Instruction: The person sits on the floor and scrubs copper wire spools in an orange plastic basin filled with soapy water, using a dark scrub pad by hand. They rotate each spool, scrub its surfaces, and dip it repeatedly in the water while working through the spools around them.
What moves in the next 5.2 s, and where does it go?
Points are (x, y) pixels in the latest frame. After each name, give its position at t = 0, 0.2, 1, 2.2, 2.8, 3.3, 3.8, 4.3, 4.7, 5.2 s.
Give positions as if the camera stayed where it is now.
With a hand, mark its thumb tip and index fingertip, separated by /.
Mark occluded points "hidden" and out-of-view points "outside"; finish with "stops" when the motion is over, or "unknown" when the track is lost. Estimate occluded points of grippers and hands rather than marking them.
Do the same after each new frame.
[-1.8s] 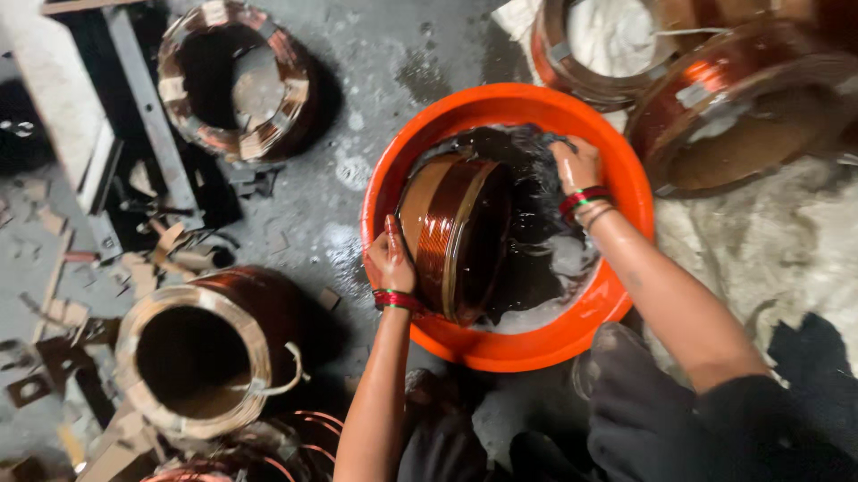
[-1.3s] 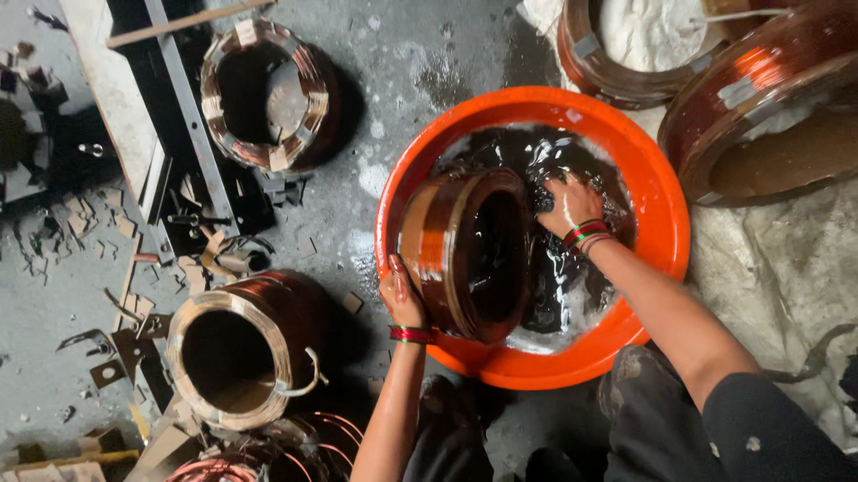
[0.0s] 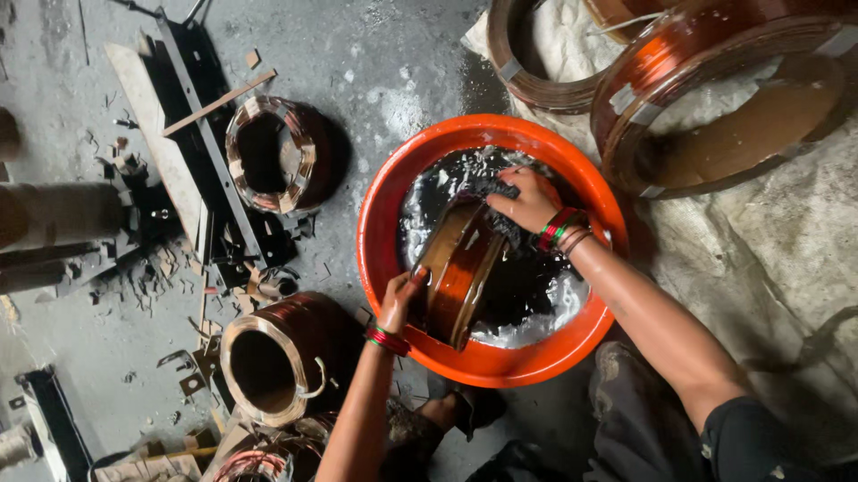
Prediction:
copper wire spool: (463, 272) (442, 285) (461, 250) (452, 285) (459, 277) (464, 280) (471, 271) (482, 256) (466, 276) (461, 241)
dark scrub pad: (499, 201) (477, 218) (428, 280) (491, 220) (459, 266) (490, 247) (498, 242) (467, 279) (493, 239) (496, 218)
left hand: (420, 272)/(426, 286) (426, 203)/(438, 224) (377, 288)/(412, 264) (391, 320)/(413, 320) (421, 230)/(415, 244) (431, 225)/(413, 254) (441, 211)/(427, 237) (433, 196)/(414, 226) (430, 218)/(416, 245) (403, 262)/(418, 283)
right hand: (482, 196)/(494, 176) (467, 230)/(472, 211) (434, 326)/(424, 298) (471, 205)/(468, 200) (459, 301)/(459, 273) (481, 254)/(487, 243) (490, 243)/(496, 234) (470, 319)/(467, 310) (483, 244)/(488, 235) (483, 222)/(491, 199)

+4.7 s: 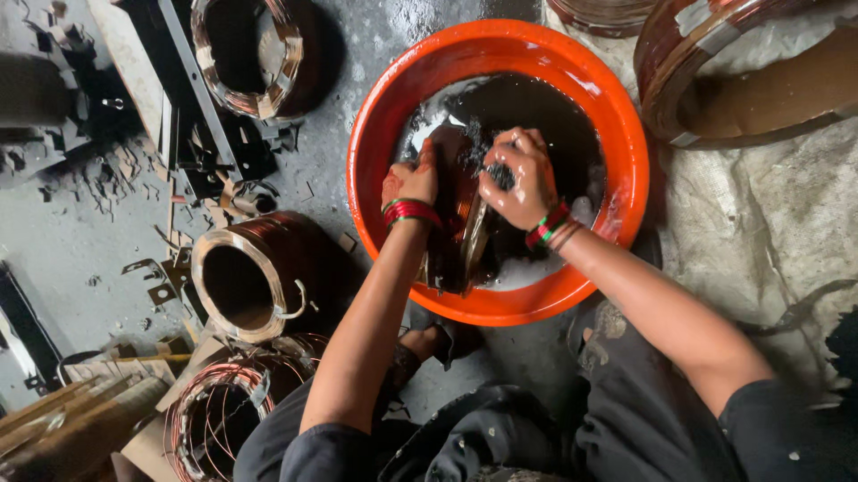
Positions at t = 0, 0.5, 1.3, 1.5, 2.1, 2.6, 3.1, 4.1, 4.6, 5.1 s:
copper wire spool: (459, 212) (460, 174) (465, 222) (473, 175) (479, 210) (469, 208) (466, 204) (487, 198) (477, 225) (484, 212)
dark scrub pad: (497, 174) (507, 150) (454, 155) (482, 163) (487, 135) (452, 148) (486, 109) (523, 141) (482, 192) (487, 175)
left hand: (429, 144)/(409, 172) (395, 190)/(408, 213) (415, 200)/(417, 189) (436, 196)/(412, 181) (423, 183)/(419, 175) (422, 198)/(417, 188) (408, 207)/(420, 225) (431, 206)/(424, 193) (432, 220)/(434, 212) (441, 206)/(438, 197)
right hand: (485, 179)/(493, 169) (492, 153)/(504, 127) (432, 183)/(427, 163) (437, 242)/(434, 227) (440, 209)/(426, 190) (441, 188)/(435, 133) (476, 110)/(480, 97) (509, 135)/(490, 111) (449, 155)/(463, 140) (450, 147)/(469, 128)

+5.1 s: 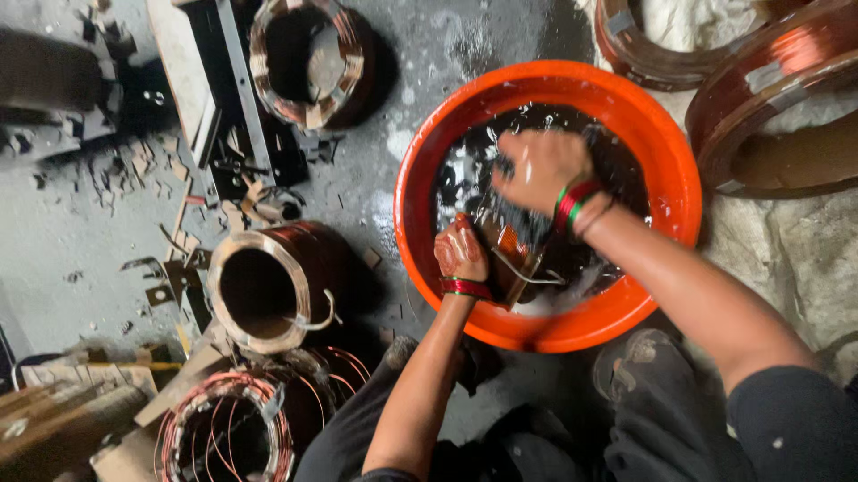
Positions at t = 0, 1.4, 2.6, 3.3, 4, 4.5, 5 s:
copper wire spool: (512, 241) (496, 226) (494, 223) (428, 244) (472, 217) (481, 252) (477, 212)
dark scrub pad: (530, 204) (540, 194) (534, 202) (508, 186) (507, 210) (514, 197) (516, 224)
left hand: (470, 231)/(467, 223) (442, 220)/(447, 244) (443, 229)/(450, 249) (374, 234)/(379, 239) (391, 223)/(433, 225) (428, 266)/(441, 273) (428, 183)/(438, 214)
right hand: (497, 174)/(515, 158) (531, 212)/(535, 178) (515, 235)/(522, 206) (489, 151)/(489, 150) (465, 274)/(454, 244) (494, 183)/(490, 169) (520, 203)/(524, 188)

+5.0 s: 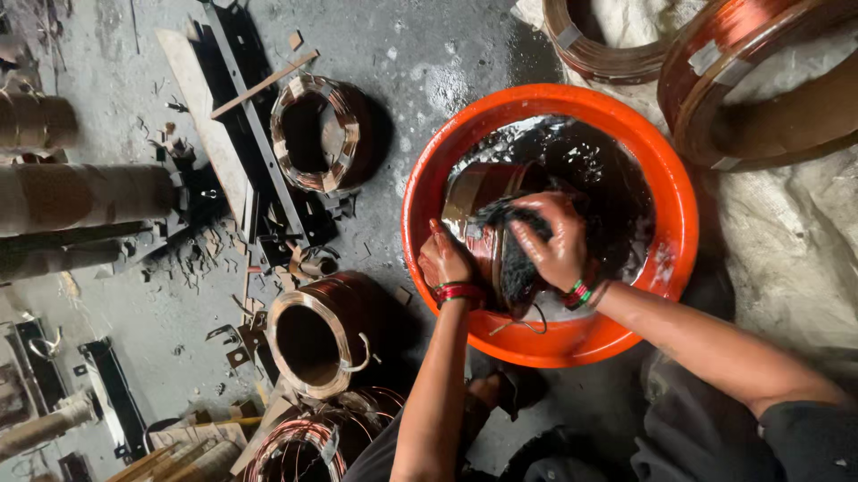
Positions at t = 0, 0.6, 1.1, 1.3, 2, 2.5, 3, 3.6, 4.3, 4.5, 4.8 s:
copper wire spool: (489, 234) (491, 230) (497, 227) (494, 222) (510, 224) (503, 225) (545, 200) (546, 210) (505, 222) stops
dark scrub pad: (516, 241) hidden hidden hidden hidden (569, 207) hidden hidden hidden hidden hidden
left hand: (436, 217)/(454, 243) (426, 213)/(446, 245) (430, 206)/(451, 234) (438, 198)/(452, 225) (493, 298)/(488, 267) (487, 283)/(482, 267) (514, 239)/(492, 220) (507, 189)/(503, 219) (464, 188)/(464, 222) (468, 194)/(468, 229) (461, 195)/(467, 235)
right hand: (515, 221)/(517, 206) (486, 232)/(480, 224) (488, 302)/(476, 290) (494, 310)/(478, 295) (535, 240)/(523, 191) (569, 215)/(560, 194) (576, 224)/(561, 191) (561, 247)/(544, 227) (531, 209)/(520, 194) (526, 238)/(517, 224) (519, 276)/(509, 271)

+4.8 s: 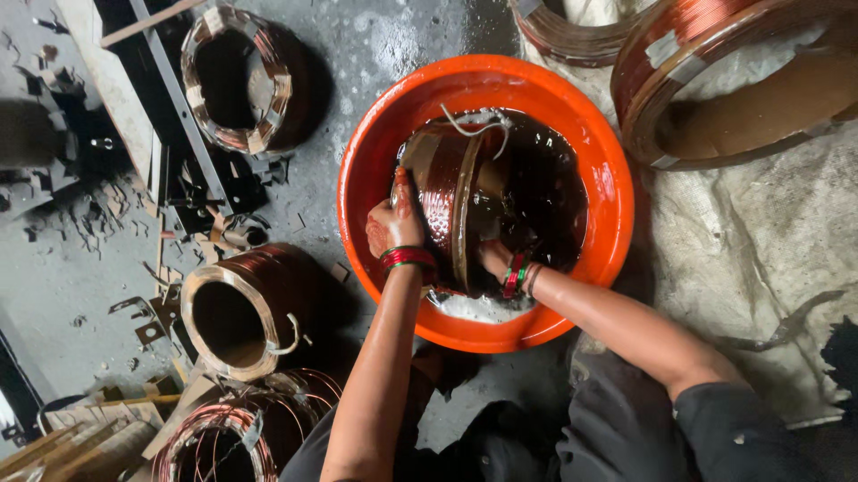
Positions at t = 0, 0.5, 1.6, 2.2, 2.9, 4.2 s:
copper wire spool: (453, 204) (449, 210) (417, 216) (457, 234) (469, 189) (469, 189)
dark scrub pad: hidden hidden (393, 262) (518, 248) (539, 186) hidden
orange plastic basin: (485, 204) (485, 204) (485, 204) (485, 204) (483, 225) (412, 198)
left hand: (405, 170)/(410, 213) (388, 177)/(377, 200) (327, 238)/(356, 225) (429, 286)/(443, 275) (423, 217)/(437, 228) (428, 139)/(438, 136)
right hand: (461, 257)/(451, 251) (455, 206)/(437, 222) (375, 297)/(395, 257) (469, 324)/(450, 296) (510, 268)/(481, 240) (469, 153)/(475, 131)

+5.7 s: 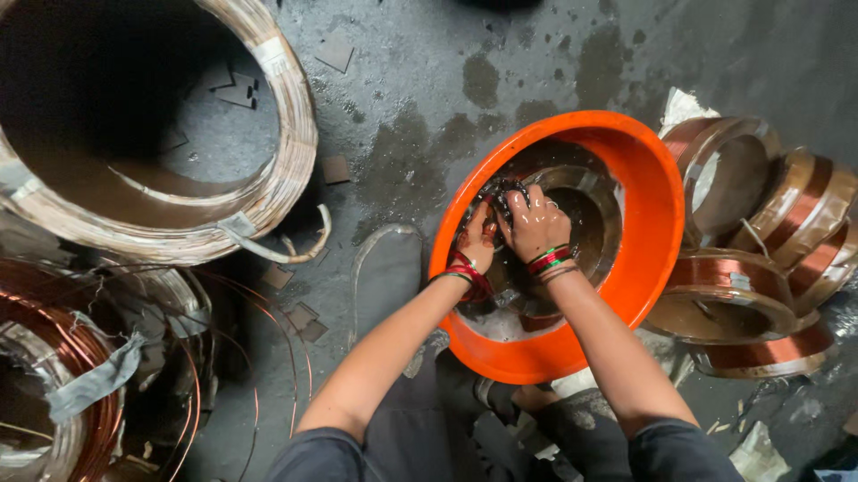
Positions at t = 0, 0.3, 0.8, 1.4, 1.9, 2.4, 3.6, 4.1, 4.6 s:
dark scrub pad: (507, 201) (546, 179) (518, 194) (531, 166) (575, 220) (566, 274) (551, 290) (565, 279) (511, 159)
left hand: (492, 219)/(489, 187) (491, 219)/(489, 182) (488, 223)/(489, 189) (480, 233)/(479, 193) (473, 223)/(474, 212) (464, 239)/(467, 198) (463, 240)/(466, 202) stops
right hand: (497, 199)/(509, 184) (530, 160)/(555, 155) (507, 184)/(526, 170) (515, 161)/(536, 148) (594, 177)/(615, 181) (608, 244)/(627, 255) (591, 258)/(606, 267) (598, 246)/(616, 254) (506, 155)/(522, 141)

